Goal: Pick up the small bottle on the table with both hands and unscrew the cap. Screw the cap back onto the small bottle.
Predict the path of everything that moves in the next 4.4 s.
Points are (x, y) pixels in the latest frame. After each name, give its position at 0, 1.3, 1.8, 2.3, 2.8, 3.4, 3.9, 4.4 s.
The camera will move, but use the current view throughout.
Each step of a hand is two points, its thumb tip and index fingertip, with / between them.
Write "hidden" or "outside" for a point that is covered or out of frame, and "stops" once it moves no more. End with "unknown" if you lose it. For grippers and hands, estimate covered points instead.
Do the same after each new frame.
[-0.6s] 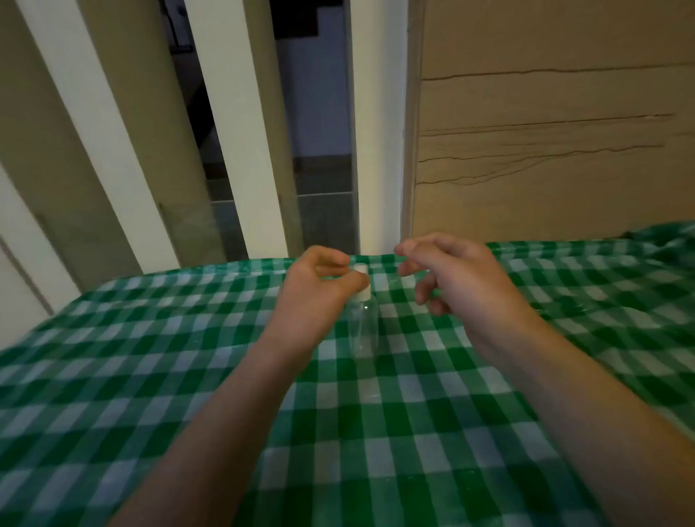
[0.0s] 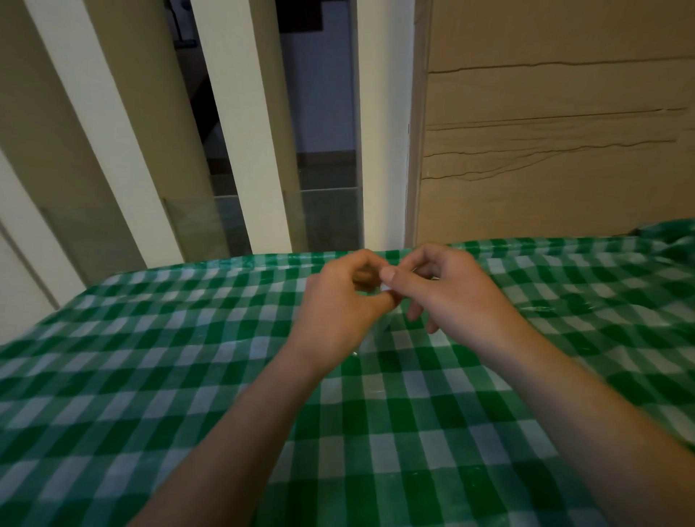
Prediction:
small clear plastic bottle: (367, 335) hidden hidden (358, 303) (361, 314) (374, 305) (387, 301) (378, 297)
white spray pump top with tube: (386, 286) (390, 288) (389, 294) (374, 286) (377, 294) (396, 290) (417, 283) (413, 279)
left hand: (399, 296)/(396, 277) (405, 282)/(395, 290) (413, 284)/(403, 302) (385, 299)/(364, 302) (372, 322)/(365, 300) (398, 324)/(381, 286) (410, 316)/(396, 280) (411, 321)/(396, 283)
right hand: (381, 266)/(394, 277) (394, 265)/(401, 287) (394, 266)/(399, 285) (402, 290)/(411, 298) (409, 349)/(419, 347) (397, 260)/(399, 287) (397, 270)/(402, 291) (391, 273)/(396, 286)

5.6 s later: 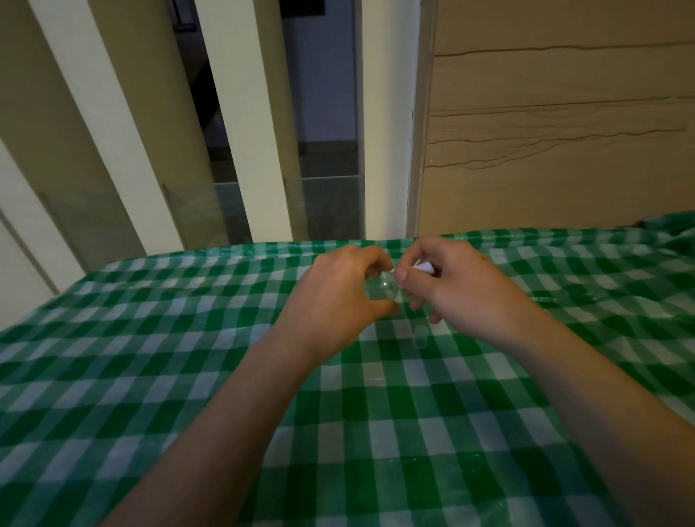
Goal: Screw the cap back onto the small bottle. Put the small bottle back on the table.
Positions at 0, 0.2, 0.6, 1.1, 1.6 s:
small clear plastic bottle: (378, 287) (374, 286) (374, 287) (313, 270) (309, 311)
white spray pump top with tube: (416, 268) (409, 272) (414, 271) (447, 246) (384, 331)
left hand: (401, 303)/(393, 264) (396, 304)/(387, 265) (396, 304)/(390, 265) (318, 285)/(310, 263) (335, 291)/(318, 275)
right hand: (395, 267)/(399, 276) (384, 277)/(391, 260) (396, 269)/(400, 276) (435, 244)/(437, 243) (374, 329)/(382, 328)

